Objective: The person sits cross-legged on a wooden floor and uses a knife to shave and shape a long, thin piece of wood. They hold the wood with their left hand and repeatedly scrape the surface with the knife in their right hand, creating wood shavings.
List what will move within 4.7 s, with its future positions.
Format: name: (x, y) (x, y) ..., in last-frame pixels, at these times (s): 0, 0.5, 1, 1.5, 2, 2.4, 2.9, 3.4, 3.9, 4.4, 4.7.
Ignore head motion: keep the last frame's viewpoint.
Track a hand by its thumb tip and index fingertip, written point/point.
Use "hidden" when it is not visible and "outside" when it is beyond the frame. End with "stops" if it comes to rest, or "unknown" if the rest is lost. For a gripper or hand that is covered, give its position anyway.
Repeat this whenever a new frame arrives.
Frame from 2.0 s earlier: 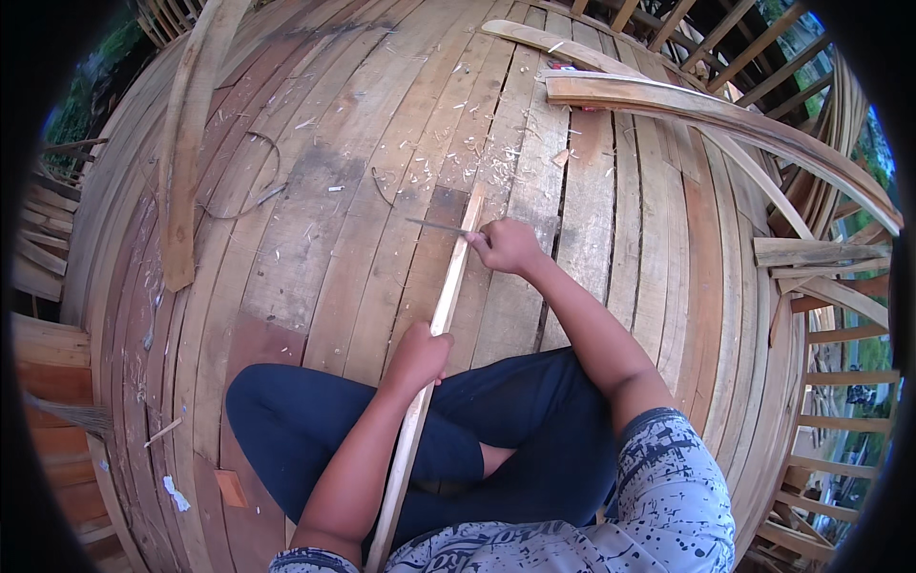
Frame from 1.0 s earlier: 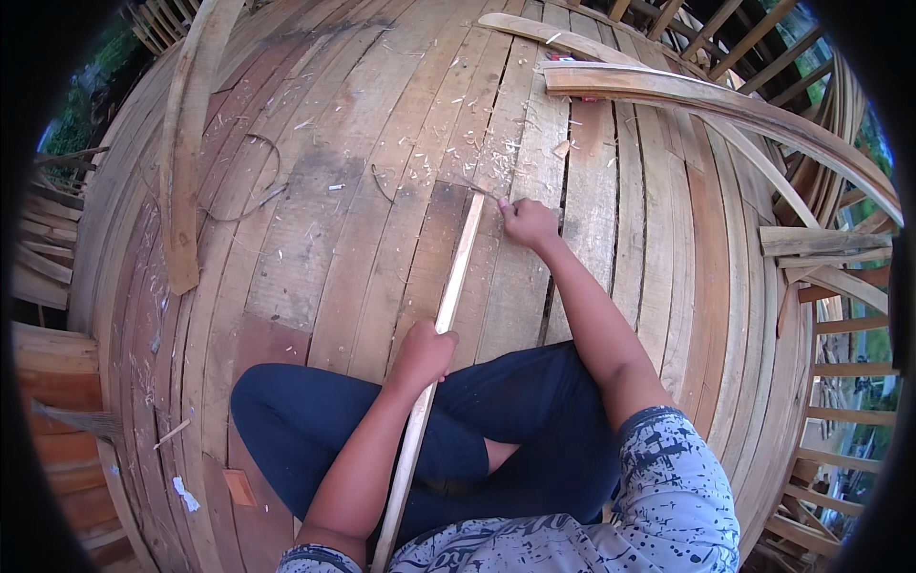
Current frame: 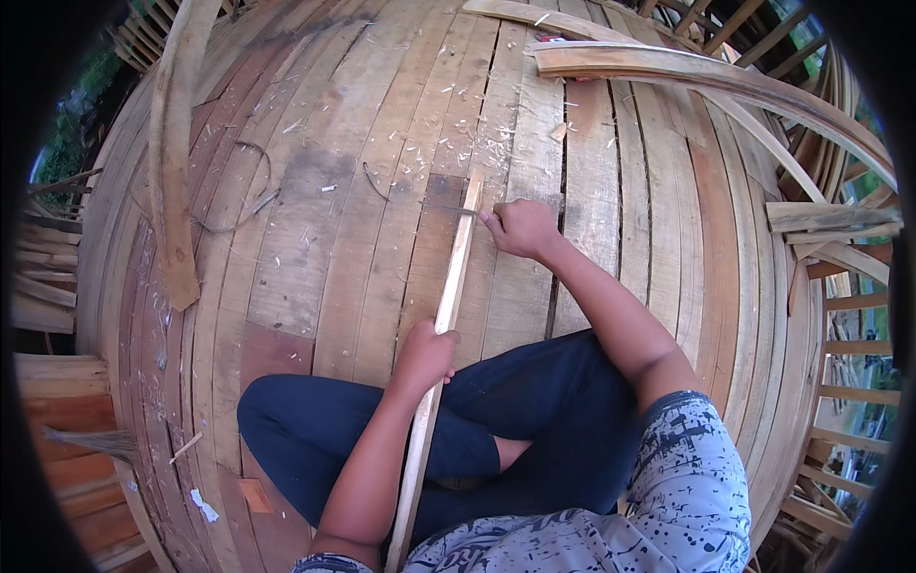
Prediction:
long thin pale wooden stick: (447, 315) (450, 313) (448, 313) (456, 309) (461, 309) (463, 308) (465, 314) (462, 316) (462, 312) (465, 306) (482, 301)
narrow-bladed knife: (472, 213) (472, 221) (461, 237) (492, 185) (539, 149) (548, 154) (500, 212) (461, 295) (466, 262) (481, 254) (497, 248)
left hand: (455, 336)/(453, 345) (456, 335)/(458, 344) (453, 336)/(454, 349) (460, 332)/(460, 341) (465, 334)/(463, 343) (464, 332)/(464, 345) (464, 336)/(458, 344) (465, 343)/(452, 342) (468, 336)/(457, 338) (468, 331)/(462, 334) (475, 331)/(463, 331)
right hand: (494, 205)/(512, 219) (492, 197)/(511, 218) (487, 208)/(511, 225) (507, 175)/(523, 195) (538, 149)/(555, 171) (543, 150)/(559, 172) (505, 224)/(516, 223) (477, 281)/(502, 298) (489, 246)/(506, 265) (504, 241)/(520, 259) (500, 238)/(520, 252)

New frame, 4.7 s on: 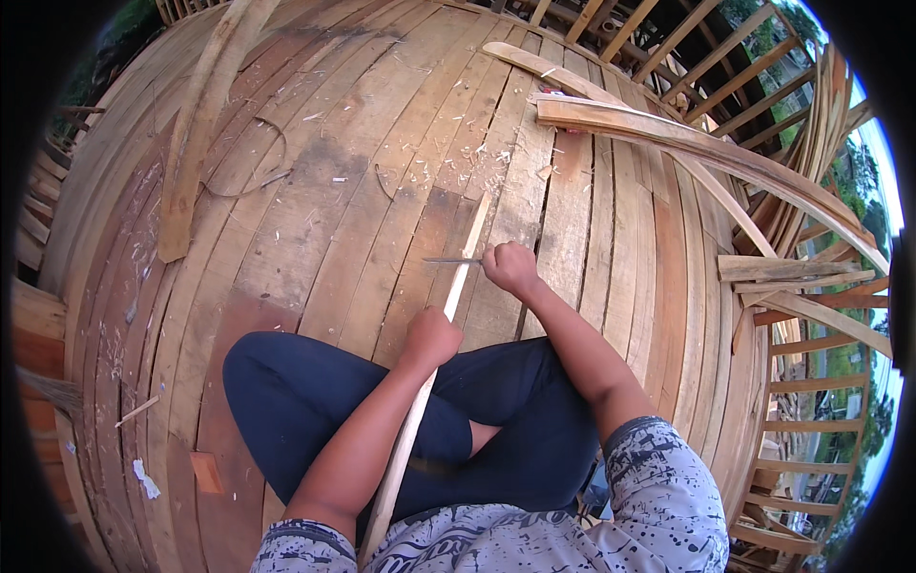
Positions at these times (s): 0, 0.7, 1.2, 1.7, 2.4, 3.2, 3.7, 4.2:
long thin pale wooden stick: (452, 302) (447, 305) (436, 305) (432, 312) stops
narrow-bladed knife: (468, 261) (461, 258) (446, 255) (441, 263) (438, 281) (447, 256) (457, 252) (434, 273)
right hand: (473, 251)/(486, 267) (457, 263)/(473, 275) (466, 251)/(477, 268) (463, 260)/(476, 270) (461, 266)/(476, 280) (468, 254)/(478, 270) (463, 252)/(477, 266) (457, 259)/(471, 274)

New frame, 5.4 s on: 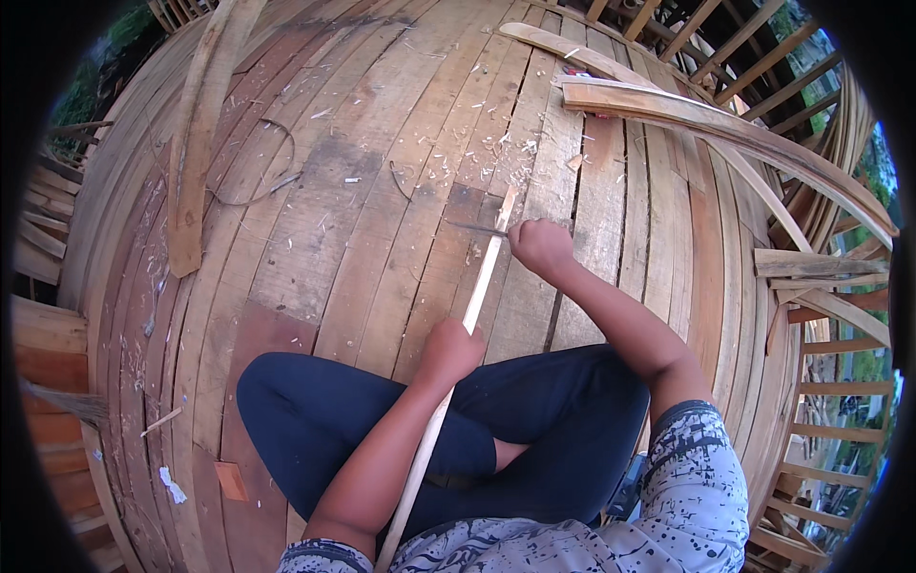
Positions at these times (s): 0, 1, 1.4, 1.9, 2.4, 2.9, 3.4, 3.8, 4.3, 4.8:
narrow-bladed knife: (495, 232) (494, 233) (474, 280) (557, 213) (546, 212) (510, 286) (539, 243) (527, 268) (530, 279) (532, 238)
right hand: (514, 228)/(528, 243) (517, 229)/(531, 243) (513, 248)/(527, 259) (568, 214)/(582, 237) (560, 231)/(563, 233) (539, 275)/(531, 263) (566, 254)/(560, 242) (560, 256)/(552, 249) (564, 272)/(549, 268) (559, 220)/(545, 215)

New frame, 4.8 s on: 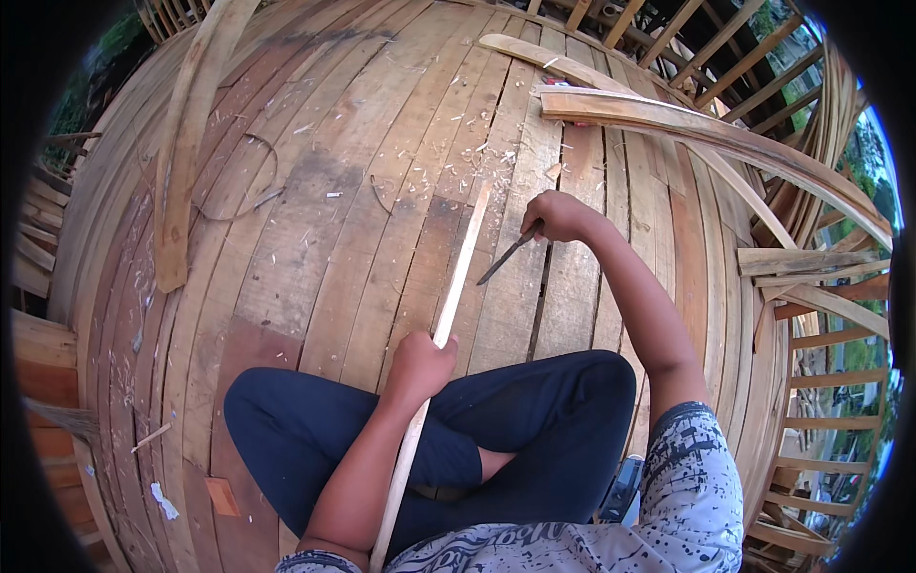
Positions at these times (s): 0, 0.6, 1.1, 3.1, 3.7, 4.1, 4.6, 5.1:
narrow-bladed knife: (515, 248) (542, 273) (557, 276) (464, 277) (444, 313) (455, 293) (454, 308) (455, 292)
left hand: (451, 337)/(437, 362) (454, 338)/(439, 363) (450, 341)/(437, 363) (452, 343)/(442, 361) (448, 352)/(445, 363) (452, 345)/(448, 352) stops
right hand: (542, 230)/(528, 225) (569, 258)/(556, 248) (579, 271)/(571, 260) (475, 287)/(483, 294) (466, 294)/(481, 311) (476, 277)/(491, 291) (474, 295)/(490, 306) (488, 265)/(501, 280)

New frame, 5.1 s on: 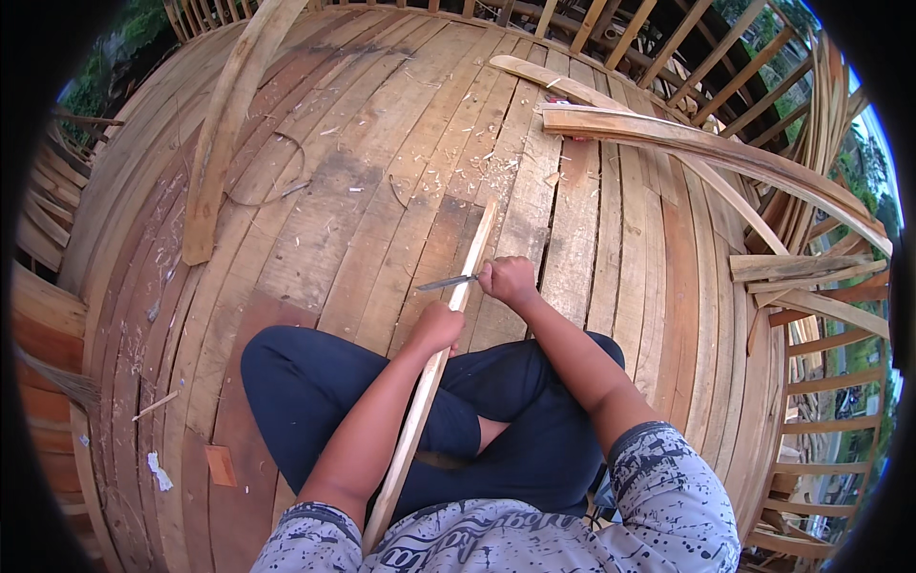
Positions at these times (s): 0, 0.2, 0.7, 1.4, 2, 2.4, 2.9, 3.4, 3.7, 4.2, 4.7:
narrow-bladed knife: (462, 279) (562, 238) (484, 259) (467, 271) (607, 129) (513, 98) (507, 277) (469, 293) (465, 291) (526, 242) (472, 285)
right hand: (493, 256)/(504, 271) (573, 236)/(573, 257) (499, 263)/(496, 271) (472, 273)/(494, 296) (577, 147)/(573, 169) (511, 120)/(523, 130) (499, 279)/(505, 283) (485, 284)/(500, 304) (493, 267)/(506, 282) (531, 251)/(540, 271) (484, 292)/(500, 302)

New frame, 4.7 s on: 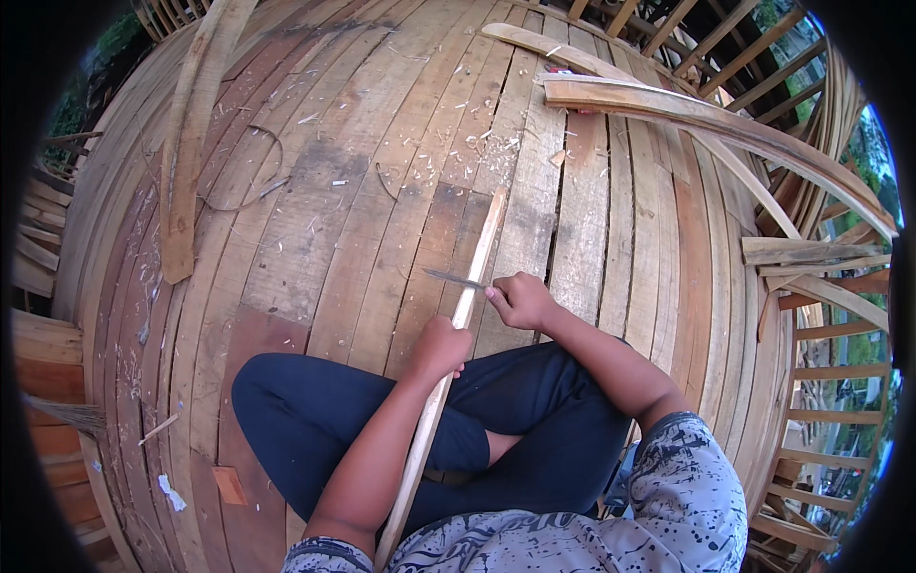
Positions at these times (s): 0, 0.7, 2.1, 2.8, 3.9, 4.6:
narrow-bladed knife: (472, 284) (475, 285) (462, 270) (478, 247) (464, 261) (495, 231)
right hand: (486, 292)/(503, 300) (484, 293)/(506, 293) (478, 274)/(498, 279) (487, 257)/(505, 266) (488, 252)/(507, 262) (492, 253)/(513, 264)

